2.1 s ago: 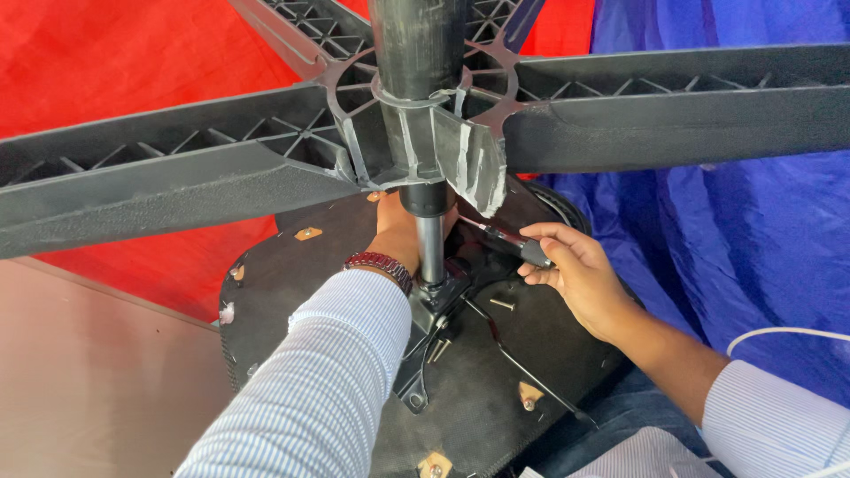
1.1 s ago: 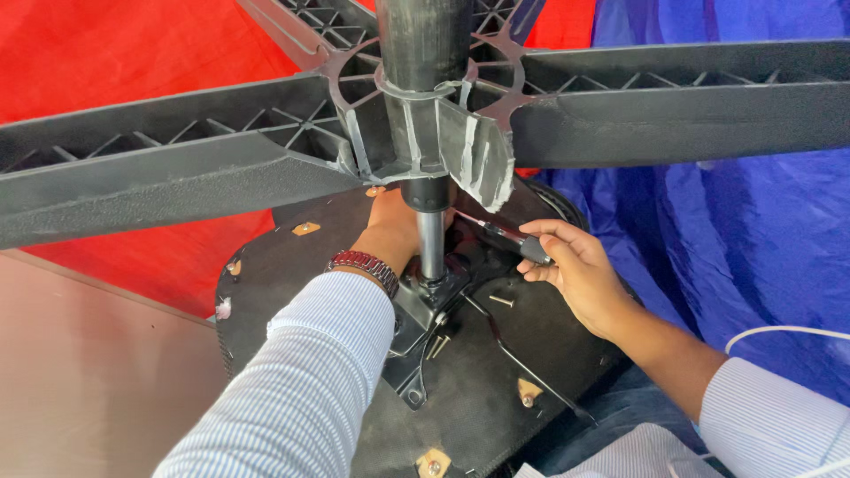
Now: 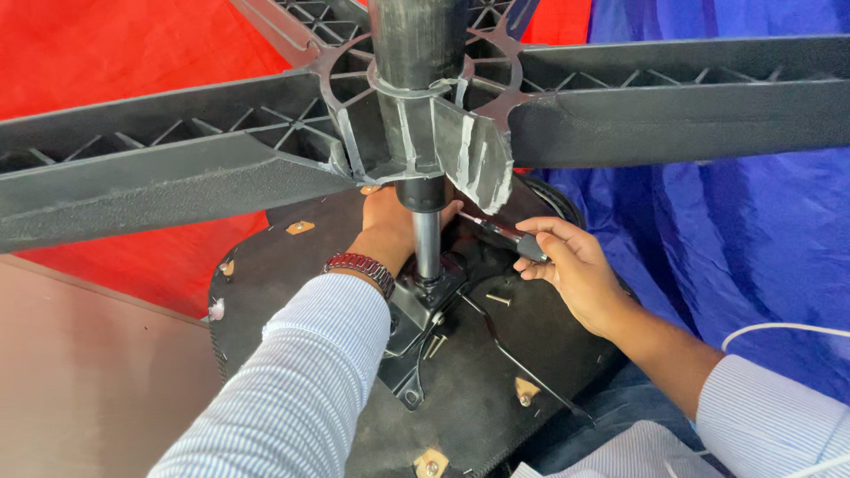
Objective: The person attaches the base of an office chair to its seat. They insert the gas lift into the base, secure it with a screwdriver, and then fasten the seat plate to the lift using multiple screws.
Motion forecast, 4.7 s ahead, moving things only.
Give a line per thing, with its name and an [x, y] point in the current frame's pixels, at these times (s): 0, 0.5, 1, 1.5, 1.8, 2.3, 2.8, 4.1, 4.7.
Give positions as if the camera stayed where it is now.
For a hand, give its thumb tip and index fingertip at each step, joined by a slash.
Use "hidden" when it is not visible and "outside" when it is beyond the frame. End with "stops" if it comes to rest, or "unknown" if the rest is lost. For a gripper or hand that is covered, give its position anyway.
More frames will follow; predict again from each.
black-handled screwdriver: [510, 238] [508, 237] [509, 239] [507, 235] [521, 235] [514, 248] [519, 241] [538, 239] [531, 248]
silver screw: hidden hidden hidden [374, 284] [420, 320] [462, 361] hidden [455, 357] [455, 357]
left hand: [453, 207]/[433, 199] [434, 202]/[426, 205] [406, 216]/[403, 213] [378, 285]/[373, 266] [431, 321]/[414, 312] [469, 364]/[465, 347] [469, 364]/[466, 344] [402, 314]/[368, 280] [434, 337]/[363, 276]
right hand: [541, 238]/[519, 231] [540, 238]/[518, 231] [541, 241]/[519, 234] [549, 238]/[528, 233] [560, 240]/[539, 230] [560, 253]/[539, 245] [564, 248]/[544, 239] [530, 283]/[523, 240] [518, 289]/[519, 261]

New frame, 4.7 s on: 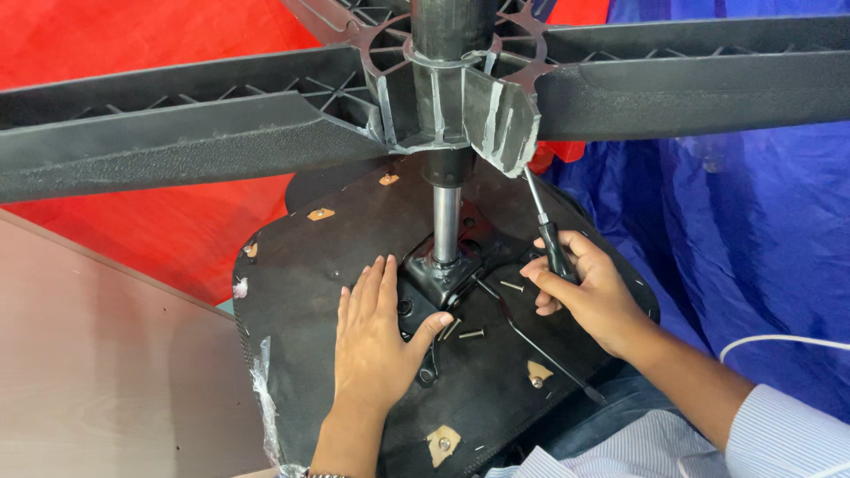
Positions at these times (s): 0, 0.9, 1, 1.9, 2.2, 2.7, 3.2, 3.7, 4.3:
black-handled screwdriver: [547, 234] [574, 235] [587, 235] [578, 245] [558, 264] [552, 270] [530, 276] [505, 290] [507, 251]
left hand: [451, 316]/[382, 257] [446, 325]/[396, 279] [440, 320]/[396, 281] [497, 321]/[472, 291] [526, 333]/[484, 280] [497, 314]/[476, 278] [483, 309]/[463, 271] [473, 290]/[447, 257] [455, 321]/[394, 262]
right hand: [534, 273]/[535, 247] [566, 241]/[550, 256] [592, 231]/[565, 245] [600, 230]/[543, 257] [551, 264]/[509, 275] [533, 292]/[512, 265] [581, 250]/[571, 232] [523, 309]/[514, 311] [505, 300]/[495, 278]

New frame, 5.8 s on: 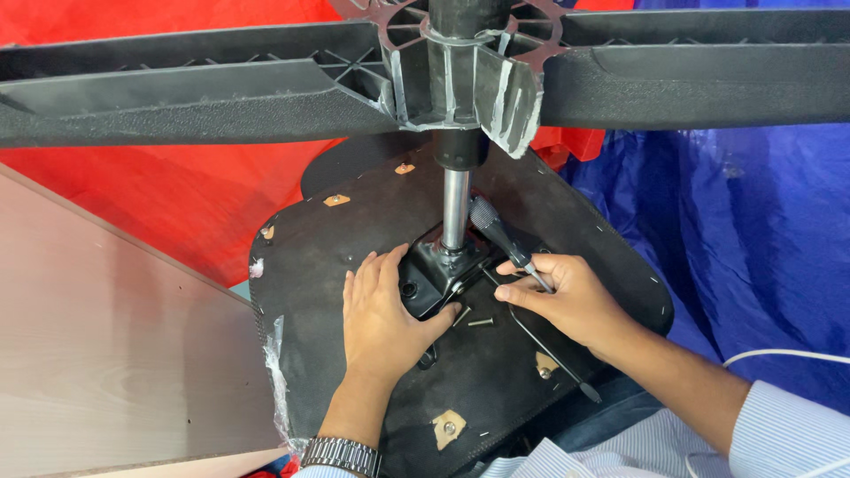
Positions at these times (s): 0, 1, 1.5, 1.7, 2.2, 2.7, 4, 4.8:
black-handled screwdriver: [510, 246] [503, 247] [504, 247] [504, 246] [501, 243] [498, 242] [504, 237] [561, 221]
left hand: [452, 311]/[402, 248] [446, 306]/[420, 268] [474, 318]/[463, 294] [480, 327]/[467, 300] [488, 325]/[469, 292] [509, 339]/[480, 293] [476, 322]/[483, 304] [482, 321]/[480, 309]
right hand: [501, 294]/[497, 276] [493, 295]/[491, 273] [495, 292]/[493, 272] [496, 293]/[493, 273] [490, 293]/[491, 271] [487, 291]/[487, 266] [504, 279]/[494, 263] [554, 244]/[541, 273]

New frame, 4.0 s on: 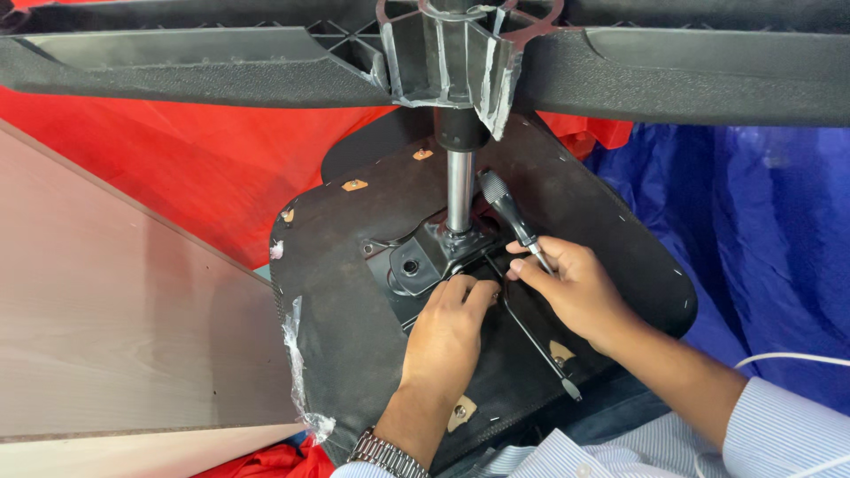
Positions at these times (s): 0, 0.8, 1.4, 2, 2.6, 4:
black-handled screwdriver: [517, 223] [575, 207] [458, 220] [414, 215] [435, 208] [416, 246]
black star chair base with gas lift and seat plate: [461, 118] [458, 112] [460, 104] [465, 101] [460, 100] [500, 86]
black chair seat: [466, 279] [466, 279] [466, 279] [466, 279] [460, 275] [489, 311]
left hand: [486, 308]/[493, 290] [492, 306]/[490, 294] [450, 281]/[404, 231] [388, 253]/[352, 226] [335, 253]/[244, 258] [327, 329]/[296, 368]
right hand: [516, 265]/[506, 249] [568, 230]/[554, 259] [475, 250]/[464, 254] [434, 241]/[423, 241] [455, 236]/[459, 233] [449, 269]/[436, 262]

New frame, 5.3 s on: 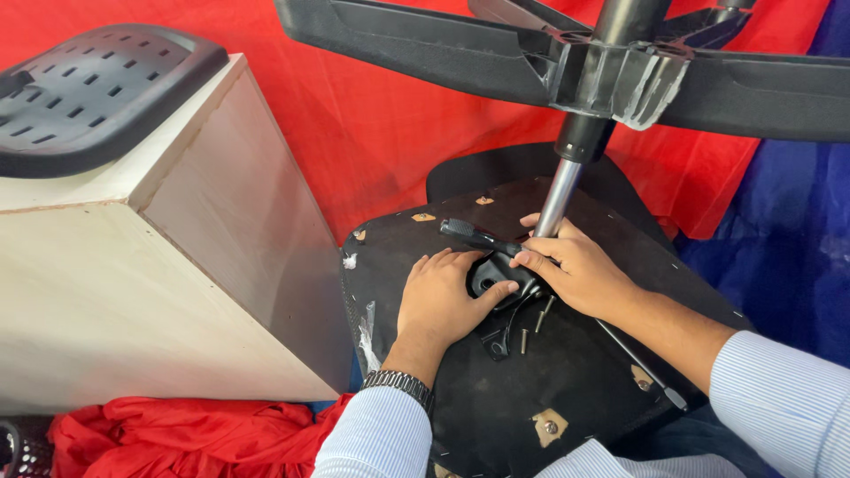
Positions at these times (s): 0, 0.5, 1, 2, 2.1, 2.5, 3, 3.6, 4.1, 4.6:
black-handled screwdriver: [491, 243] [507, 225] [484, 202] [466, 169] [465, 166] [466, 172] [470, 167] [455, 165] [450, 169] [447, 169]
left hand: [517, 288]/[479, 256] [514, 290]/[472, 256] [504, 286]/[468, 255] [423, 241]/[394, 231] [427, 244]/[386, 227] [438, 245]/[415, 242] [438, 245]/[416, 223] [438, 244]/[415, 219] [439, 243]/[415, 217] [434, 234]/[417, 212]
right hand: [521, 257]/[518, 261] [533, 249]/[540, 235] [514, 211]/[498, 248] [447, 184]/[454, 172] [445, 182]/[452, 169] [446, 186]/[451, 174] [457, 162]/[455, 165] [441, 166]/[440, 170] [436, 175]/[434, 175] [434, 176]/[431, 176]

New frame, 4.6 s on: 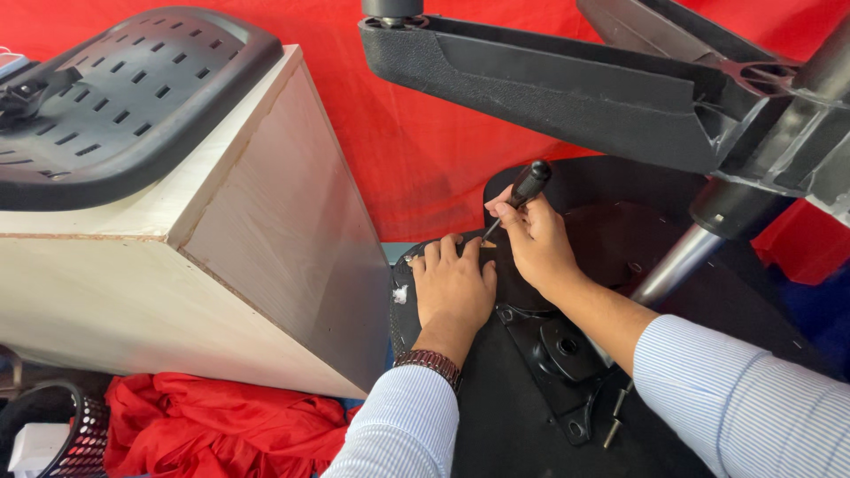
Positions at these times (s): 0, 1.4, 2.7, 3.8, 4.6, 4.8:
right hand: [500, 205]/[497, 204] [501, 212]/[507, 195] [502, 214]/[509, 210] [492, 189]/[509, 152] [503, 171]/[502, 139] [512, 172]/[509, 142]

